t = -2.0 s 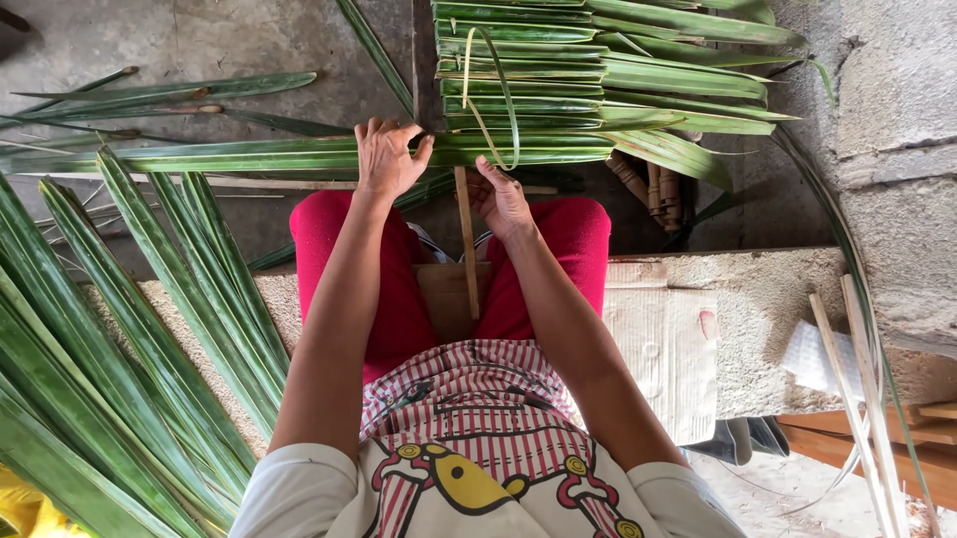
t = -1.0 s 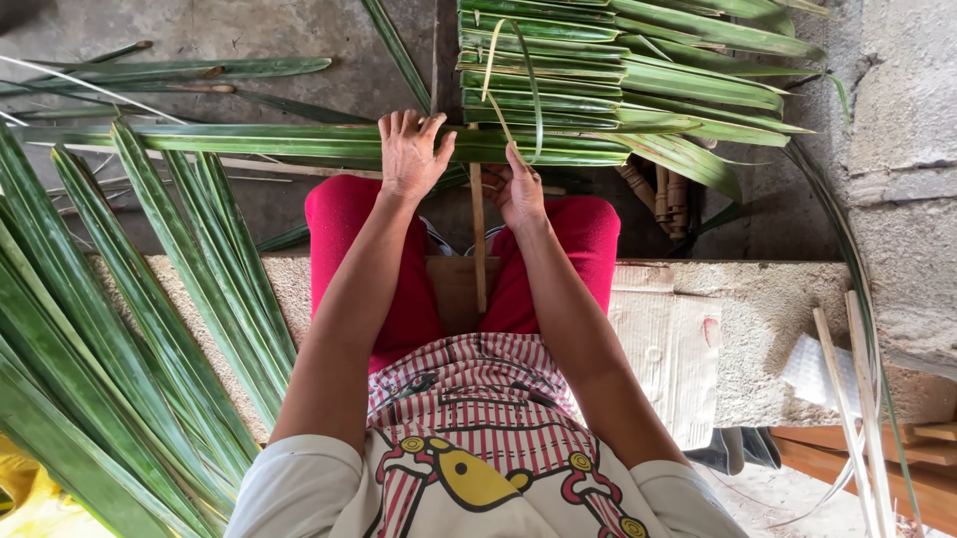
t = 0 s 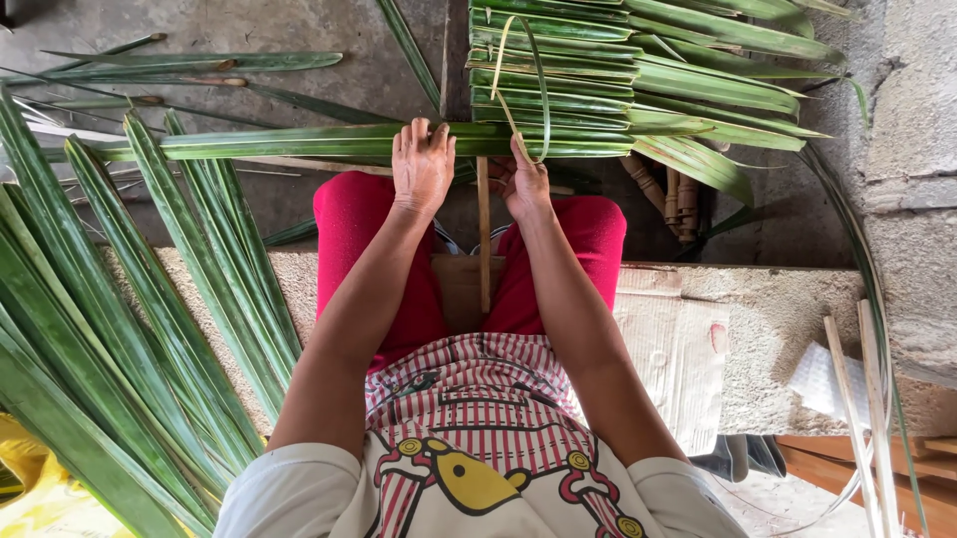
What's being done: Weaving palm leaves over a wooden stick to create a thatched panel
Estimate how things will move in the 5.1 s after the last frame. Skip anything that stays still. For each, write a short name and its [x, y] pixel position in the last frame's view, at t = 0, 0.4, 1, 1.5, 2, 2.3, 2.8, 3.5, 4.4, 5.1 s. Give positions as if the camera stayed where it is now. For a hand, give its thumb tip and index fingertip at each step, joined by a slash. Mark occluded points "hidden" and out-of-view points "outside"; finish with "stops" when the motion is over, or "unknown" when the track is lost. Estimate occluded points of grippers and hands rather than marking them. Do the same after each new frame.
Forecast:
thatched palm panel on wooden stick: [601, 72] [600, 70] [603, 64] [601, 69] [596, 50] [596, 42] [598, 68] [600, 69] [594, 64] [590, 68]
long paired palm leaves: [386, 140] [381, 139] [482, 144] [542, 161] [579, 173] [595, 174] [607, 166] [620, 159] [611, 165] [609, 160]
left hand: [451, 138]/[444, 127] [447, 135]/[439, 130] [505, 143]/[480, 162] [496, 137]/[491, 148] [499, 137]/[491, 141] [500, 134]/[490, 140] [497, 132]/[487, 138] [493, 132]/[486, 135] [467, 149]/[485, 158] [464, 138]/[480, 160]
right hand: [515, 134]/[509, 151] [514, 130]/[507, 149] [515, 133]/[506, 144] [509, 136]/[501, 153] [554, 138]/[521, 169] [591, 131]/[550, 156] [575, 125]/[552, 155] [624, 140]/[583, 152] [594, 136]/[571, 155] [589, 126]/[566, 147]

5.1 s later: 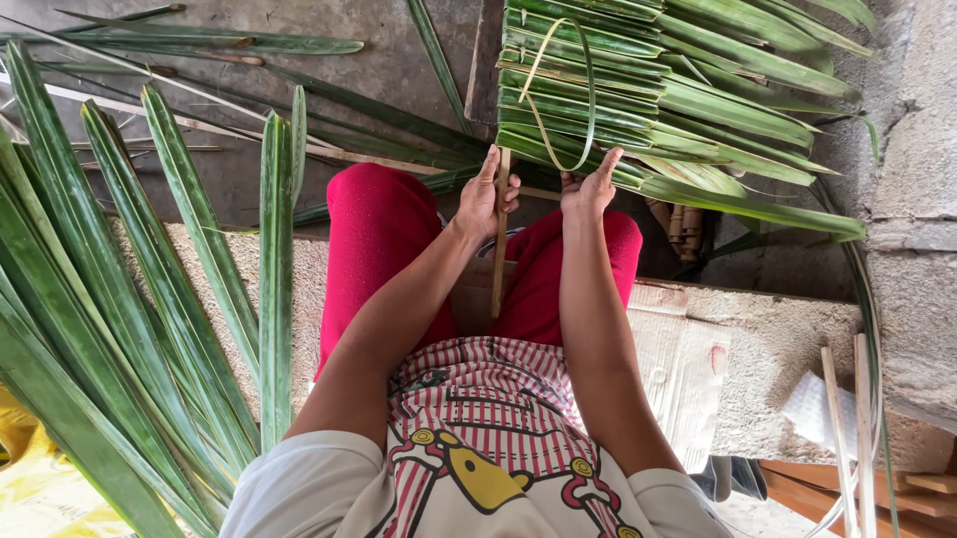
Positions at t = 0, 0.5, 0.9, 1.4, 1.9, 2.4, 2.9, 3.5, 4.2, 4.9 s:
thatched palm panel on wooden stick: [628, 87] [628, 93] [627, 90] [629, 85] [631, 87] [631, 89] [632, 86] [636, 80] [631, 85] [651, 84]
long paired palm leaves: [636, 179] [635, 179] [634, 175] [635, 177] [636, 178] [638, 167] [639, 161] [644, 153] [639, 156] [657, 160]
thin stitching strip: [586, 51] [586, 51] [586, 51] [586, 51] [586, 51] [586, 51] [586, 51] [586, 51] [613, 22] [648, 61]
left hand: [496, 145]/[508, 167] [494, 147]/[521, 172] [494, 144]/[521, 173] [502, 112]/[501, 121] [504, 114]/[505, 123] [508, 115]/[506, 124] [516, 120]/[513, 127] [507, 122]/[503, 125] [532, 100]/[524, 84] [493, 85]/[499, 86]
right hand: [619, 144]/[592, 162] [627, 145]/[593, 168] [626, 140]/[594, 165] [620, 145]/[588, 166] [621, 146]/[590, 166] [622, 133]/[597, 156] [619, 126]/[599, 151] [559, 117]/[523, 148] [537, 118]/[538, 116] [562, 106]/[573, 139]

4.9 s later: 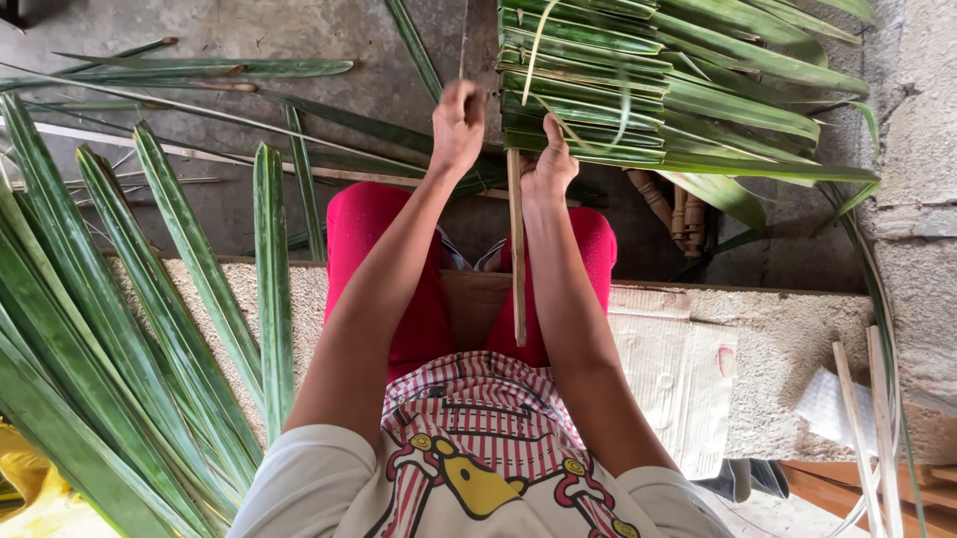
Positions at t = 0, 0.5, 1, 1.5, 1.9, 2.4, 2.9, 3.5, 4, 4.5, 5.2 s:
thatched palm panel on wooden stick: [634, 85] [639, 81] [635, 83] [634, 87] [633, 86] [629, 87] [626, 87] [627, 94] [634, 92] [639, 94] [638, 106]
thin stitching strip: [621, 67] [609, 47] [578, 59] [582, 62] [583, 63] [596, 52] [588, 58] [554, 88] [519, 150] [522, 60] [529, 87]
left hand: [475, 97]/[481, 98] [497, 156]/[497, 163] [500, 142]/[500, 141] [506, 152]/[506, 154] [505, 151]/[507, 150] [508, 146]/[511, 155] [493, 149]/[496, 153] [531, 135]/[531, 136] [449, 93]/[450, 91] outside [539, 96]/[530, 92]
right hand: [546, 112]/[560, 144] [553, 114]/[564, 142] [549, 114]/[557, 137] [549, 120]/[557, 141] [550, 119]/[559, 144] [547, 118]/[554, 140] [548, 128]/[555, 146] [538, 121]/[550, 157] [542, 123]/[554, 155] [548, 128]/[556, 161] [546, 133]/[549, 160]

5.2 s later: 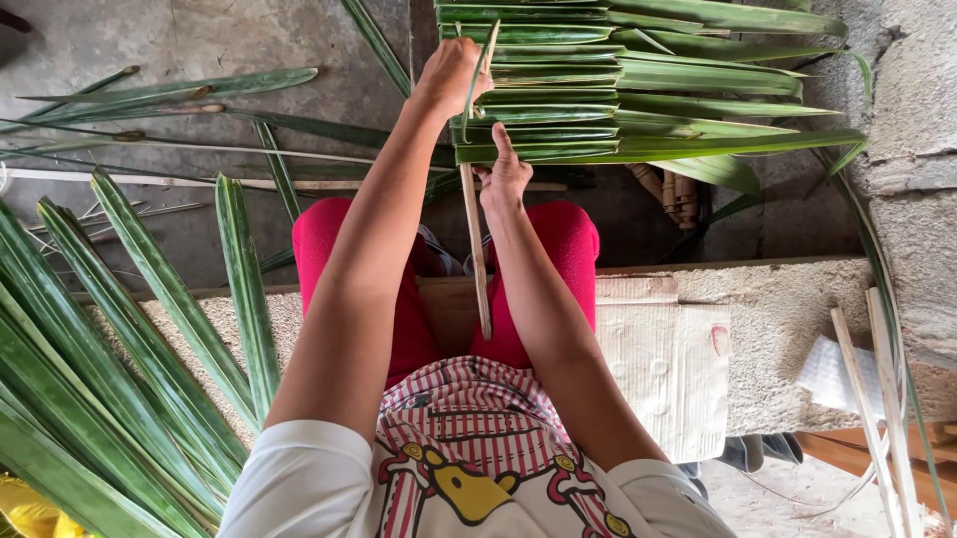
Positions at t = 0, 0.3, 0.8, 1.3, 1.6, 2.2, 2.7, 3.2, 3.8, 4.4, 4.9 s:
thatched palm panel on wooden stick: [591, 81] [590, 79] [582, 76] [582, 69] [581, 70] [576, 59] [573, 32] [575, 8] [575, 34] [556, 29] [556, 29]
thin stitching strip: [476, 75] [474, 76] [476, 66] [518, 18] [511, 17] [509, 98] [507, 115] [493, 28] stops
left hand: [489, 82]/[479, 79] [489, 90]/[478, 73] [451, 144]/[474, 130] [499, 118]/[508, 109] [495, 126]/[504, 119] [494, 218]/[506, 216] [496, 235]/[506, 238] [408, 233]/[401, 200] [430, 207]/[441, 196] [268, 245]/[272, 248] [100, 405]/[77, 411]
right hand: [498, 121]/[509, 147] [498, 122]/[516, 151] [493, 115]/[500, 146] [497, 125]/[496, 146] [496, 116]/[488, 142] [490, 111]/[504, 137] [490, 116]/[512, 142] [512, 139]/[489, 161] [491, 180]/[474, 210] [527, 165]/[514, 166] [521, 182]/[520, 169]

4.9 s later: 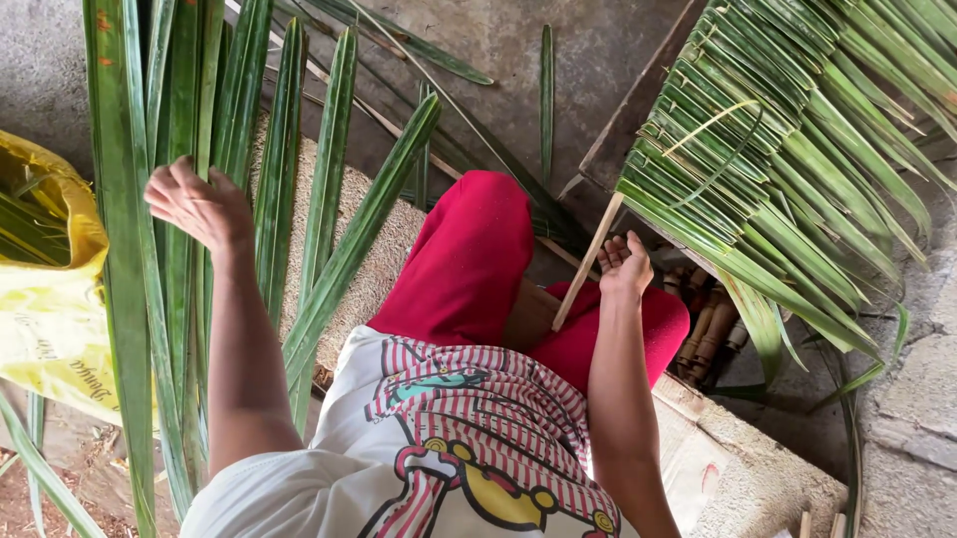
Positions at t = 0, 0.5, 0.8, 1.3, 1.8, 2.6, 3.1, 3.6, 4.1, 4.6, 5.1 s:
palm leaf with orange spots: [182, 142] [182, 142] [182, 142] [182, 142] [169, 114] [175, 115] [297, 216] [381, 258] stops
plain green palm leaf: [356, 239] [356, 239] [356, 239] [356, 239] [356, 239] [356, 239] [356, 239] [356, 239] [358, 229] [353, 224] [350, 220]
left hand: [205, 176]/[191, 167] [162, 167]/[140, 166] [112, 163]/[123, 167] [151, 147]/[167, 155] [194, 144]/[162, 166] [196, 107]/[188, 126] [333, 226]/[309, 196] [396, 284]/[383, 243] [377, 241]/[344, 222] [366, 238]/[336, 222] [356, 235]/[337, 226]
right hand: [631, 239]/[631, 231] [639, 247]/[639, 240] [638, 245]/[638, 240] [636, 249]/[637, 241] [641, 248]/[643, 241] [664, 266]/[677, 263] [647, 246]/[655, 238] [447, 174]/[435, 162] [444, 183]/[439, 174] [429, 202]/[428, 186] [430, 206]/[429, 182]

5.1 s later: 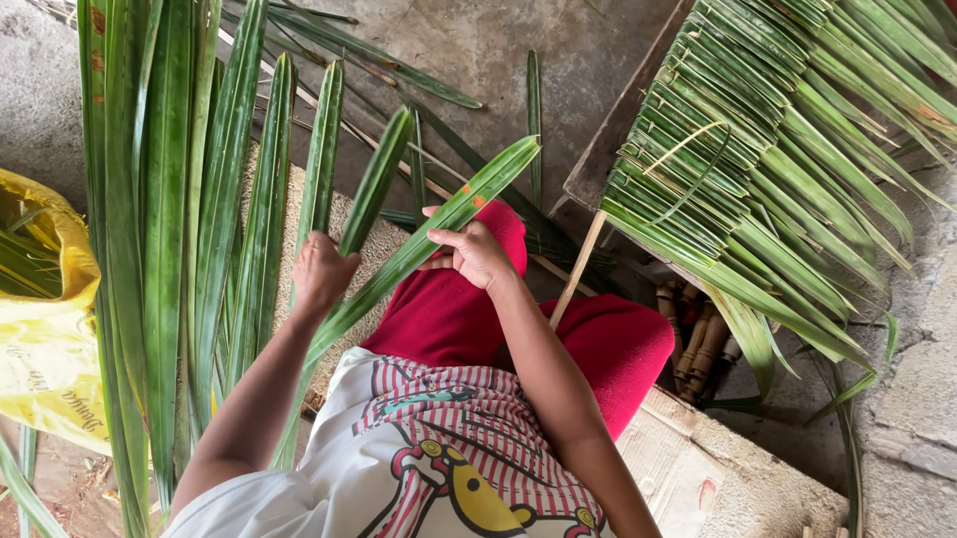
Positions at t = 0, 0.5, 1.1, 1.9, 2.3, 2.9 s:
palm leaf with orange spots: [377, 290] [367, 283] [391, 274] [392, 275] [391, 275] [372, 261]
plain green palm leaf: [347, 247] [278, 159] [381, 245] [382, 243] [385, 243] [366, 241]
left hand: [352, 262]/[334, 253] [257, 129]/[265, 91] [407, 233]/[397, 212] [407, 241]/[398, 218] [407, 240]/[401, 216] [417, 235]/[420, 211]
right hand: [425, 233]/[423, 209] [433, 228]/[425, 201] [436, 231]/[437, 216] [434, 234]/[435, 219] [437, 223]/[438, 214] [476, 215]/[456, 219]

